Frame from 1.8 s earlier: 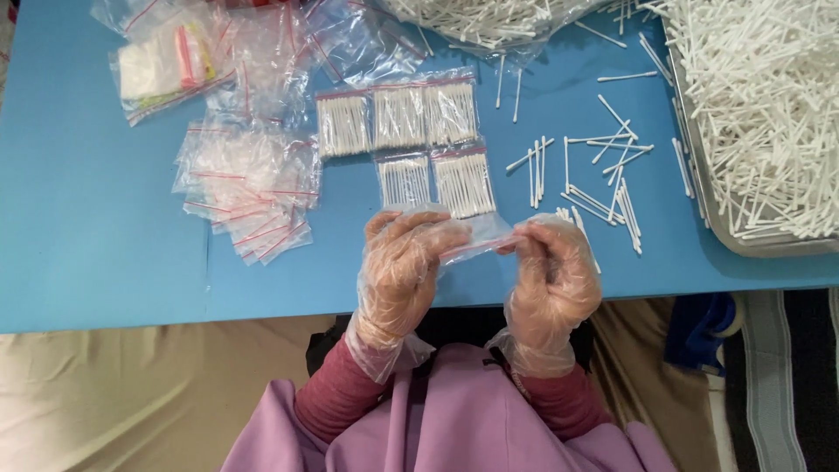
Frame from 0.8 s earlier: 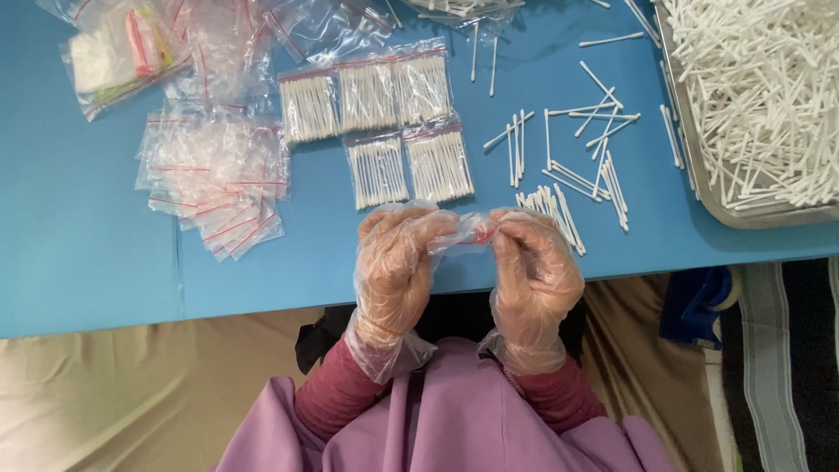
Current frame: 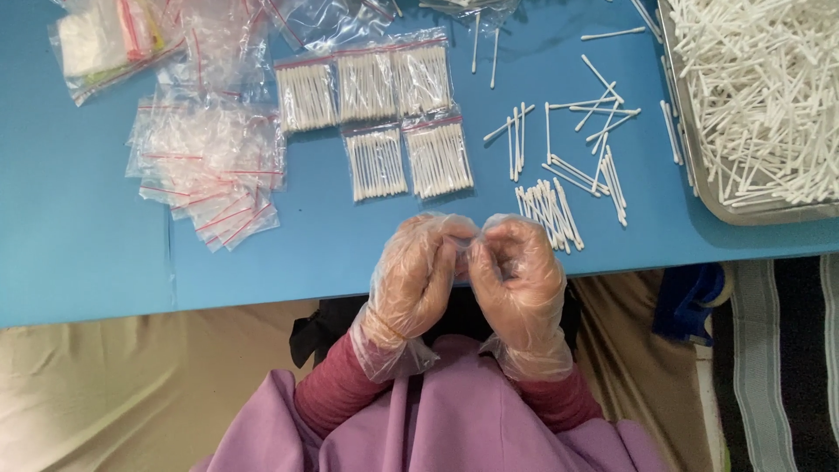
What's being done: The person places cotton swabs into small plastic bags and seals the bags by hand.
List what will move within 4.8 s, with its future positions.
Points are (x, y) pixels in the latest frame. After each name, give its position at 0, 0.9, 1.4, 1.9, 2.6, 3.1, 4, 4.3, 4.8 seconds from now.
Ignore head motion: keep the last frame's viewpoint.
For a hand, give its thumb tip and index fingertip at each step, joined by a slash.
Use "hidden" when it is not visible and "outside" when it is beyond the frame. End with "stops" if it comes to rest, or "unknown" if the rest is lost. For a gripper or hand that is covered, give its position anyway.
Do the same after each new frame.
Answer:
small clear zip bag with red seal: (463, 252) (455, 273) (456, 274) (464, 246) (464, 257) (468, 231) (496, 231) (508, 240) (495, 251)
white cotton swab: hidden hidden hidden hidden hidden hidden (575, 198) (607, 235) (491, 259)
left hand: (457, 236)/(472, 223) (456, 248)/(464, 279) (465, 237)/(465, 258) (445, 230)/(455, 200) (498, 268)/(496, 241) (523, 253)/(494, 197) (540, 259)/(512, 198) (545, 264)/(523, 214) (536, 298)/(521, 209)
right hand: (481, 242)/(488, 234) (454, 292)/(457, 296) (450, 319)/(462, 311) (469, 277)/(486, 273) (449, 280)/(480, 270) (596, 223)/(603, 224) (574, 206)/(578, 206) (605, 227)/(670, 191) (582, 225)/(589, 216)

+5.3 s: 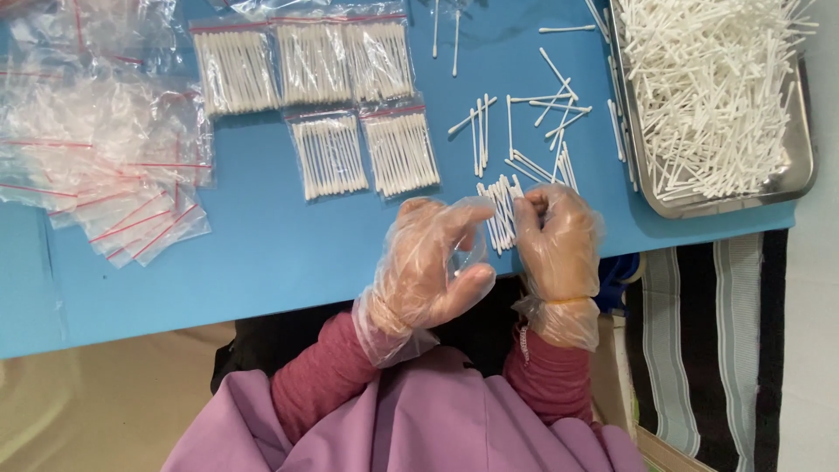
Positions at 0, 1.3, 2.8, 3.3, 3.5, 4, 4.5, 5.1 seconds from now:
white cotton swab: (519, 194) (466, 273) hidden hidden hidden hidden hidden hidden
white cotton swab: hidden (529, 215) (599, 227) (495, 261) (469, 253) hidden hidden hidden
white cotton swab: hidden hidden hidden hidden hidden (528, 194) (591, 236) (462, 257)
left hand: (494, 275)/(496, 207) (517, 282)/(487, 227) (508, 274)/(488, 231) (509, 271)/(494, 228) (510, 271)/(481, 215) (505, 281)/(476, 218) (499, 251)/(481, 224) (504, 283)/(479, 215)
right hand: (516, 201)/(528, 204) (555, 208)/(549, 204) (613, 217)/(644, 188) (483, 265)/(495, 271) (556, 219)/(560, 215) (528, 194)/(534, 201) (603, 230)/(626, 202) (557, 193)/(558, 196)

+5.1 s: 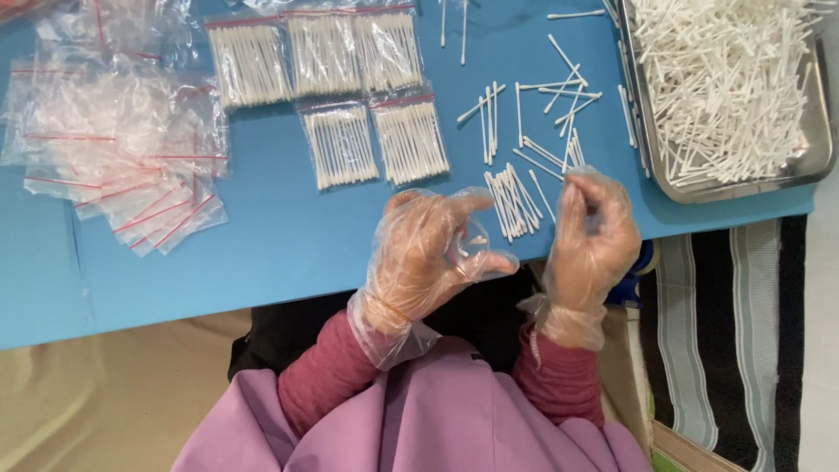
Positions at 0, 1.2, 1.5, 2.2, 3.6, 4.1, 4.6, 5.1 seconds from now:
small clear zip bag with red seal: (469, 241) (467, 247) (461, 246) (462, 247) (438, 242) (450, 255) (459, 262) (426, 244)
white cotton swab: hidden hidden hidden hidden hidden (572, 196) (485, 268) hidden
left hand: (515, 267)/(489, 199) (498, 241)/(492, 205) (484, 235)/(481, 200) (482, 237)/(473, 201) (470, 232)/(457, 200) (491, 247)/(468, 208) (502, 253)/(483, 214) (466, 236)/(437, 198)
right hand: (567, 178)/(569, 181) (515, 249)/(521, 233) (522, 193)/(535, 184) (540, 187)/(537, 187) (529, 190)/(533, 195) (561, 196)/(614, 149) (486, 261)/(502, 263) (490, 203)/(501, 198)

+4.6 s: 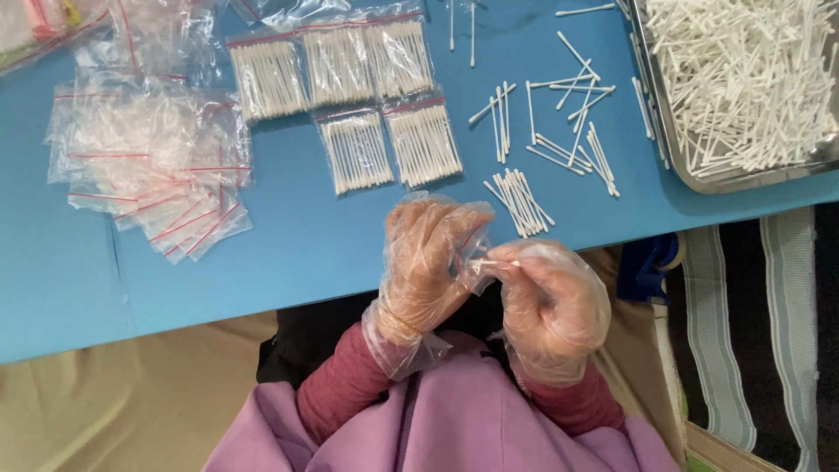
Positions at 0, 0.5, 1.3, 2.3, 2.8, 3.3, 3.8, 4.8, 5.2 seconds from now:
small clear zip bag with red seal: (469, 260) (437, 243) (459, 242) (462, 241) (441, 234) (445, 236) (465, 245) (440, 238) (458, 249)
white cotton swab: hidden hidden (591, 237) (484, 242) hidden hidden hidden hidden hidden
white cotton swab: hidden hidden hidden hidden hidden (545, 182) (561, 249) hidden hidden
white cotton swab: hidden hidden hidden hidden hidden (498, 200) (498, 200) (503, 193) (492, 264)
left hand: (512, 249)/(492, 211) (476, 233)/(446, 197) (503, 261)/(470, 210) (496, 245)/(471, 209) (487, 241)/(451, 199) (488, 244)/(455, 198) (499, 244)/(476, 210) (480, 244)/(448, 199) (493, 259)/(469, 214)
right hand: (495, 257)/(512, 258) (501, 201)/(511, 196) (581, 226)/(623, 210) (473, 247)/(492, 253) (520, 191)/(534, 196) (547, 186)/(548, 183) (584, 247)/(625, 243) (527, 198)/(529, 203) (506, 267)/(528, 267)

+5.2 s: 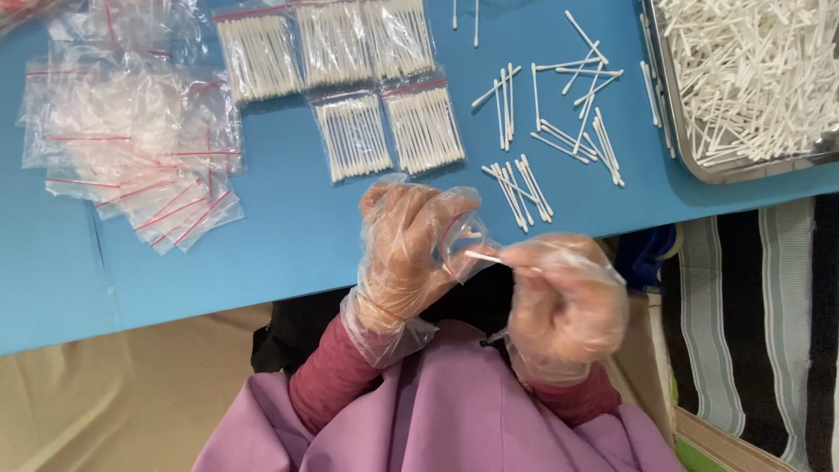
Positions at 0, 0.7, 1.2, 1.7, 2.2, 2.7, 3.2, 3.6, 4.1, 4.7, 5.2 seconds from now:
small clear zip bag with red seal: (463, 243) (428, 233) (435, 237) (457, 251) (444, 243) (448, 243) (482, 252) (468, 249) (453, 242) (464, 249) (460, 247)
white cotton swab: (509, 184) (509, 184) (539, 167) (472, 255) hidden hidden hidden hidden hidden hidden hidden
white cotton swab: hidden hidden hidden (532, 186) (544, 174) (553, 165) (544, 270) hidden hidden hidden hidden
white cotton swab: hidden hidden hidden hidden hidden (539, 189) (539, 189) (539, 189) (531, 176) (582, 197) (462, 249)
left hand: (499, 254)/(475, 207) (475, 239)/(443, 191) (481, 245)/(446, 196) (501, 260)/(476, 218) (491, 253)/(460, 208) (491, 253)/(460, 208) (512, 258)/(493, 217) (500, 254)/(478, 208) (496, 244)/(466, 202) (505, 253)/(477, 210) (493, 230)/(475, 202)
right hand: (515, 263)/(538, 264) (494, 184)/(498, 180) (547, 162)/(543, 165) (473, 254)/(489, 264) (531, 185)/(541, 184) (558, 179)/(561, 174) (548, 269)/(567, 266) (504, 253)/(515, 228) (531, 183)/(542, 185) (577, 184)/(615, 158) (469, 243)/(467, 240)

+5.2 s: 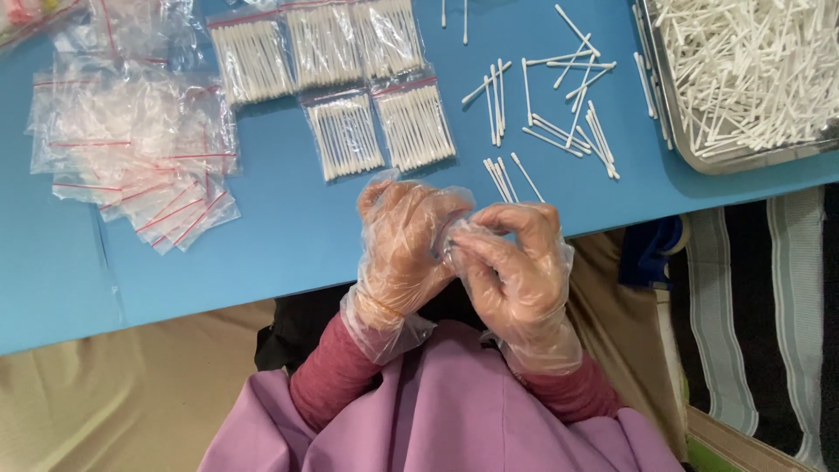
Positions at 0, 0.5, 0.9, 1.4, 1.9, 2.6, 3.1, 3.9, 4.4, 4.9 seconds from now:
white cotton swab: (528, 180) (523, 173) (554, 156) (500, 247) hidden hidden hidden hidden hidden hidden
white cotton swab: (510, 185) (510, 185) (510, 185) (510, 185) (510, 185) (509, 178) (569, 217) (462, 248) hidden hidden
white cotton swab: hidden hidden hidden hidden hidden hidden (517, 189) (517, 189) (517, 189) (518, 172)
left hand: (484, 222)/(465, 195) (488, 246)/(454, 200) (495, 245)/(463, 201) (503, 244)/(476, 205) (494, 248)/(469, 203) (488, 241)/(458, 201) (490, 247)/(463, 207) (488, 238)/(471, 211) (478, 223)/(468, 214) (481, 237)/(455, 205)
right hand: (459, 235)/(457, 233) (525, 181)/(537, 181) (556, 169)/(555, 155) (497, 246)/(510, 239) (488, 229)/(485, 213) (513, 182)/(527, 193) (550, 205)/(585, 179) (473, 238)/(466, 244) (445, 242)/(446, 243) (515, 181)/(529, 185)

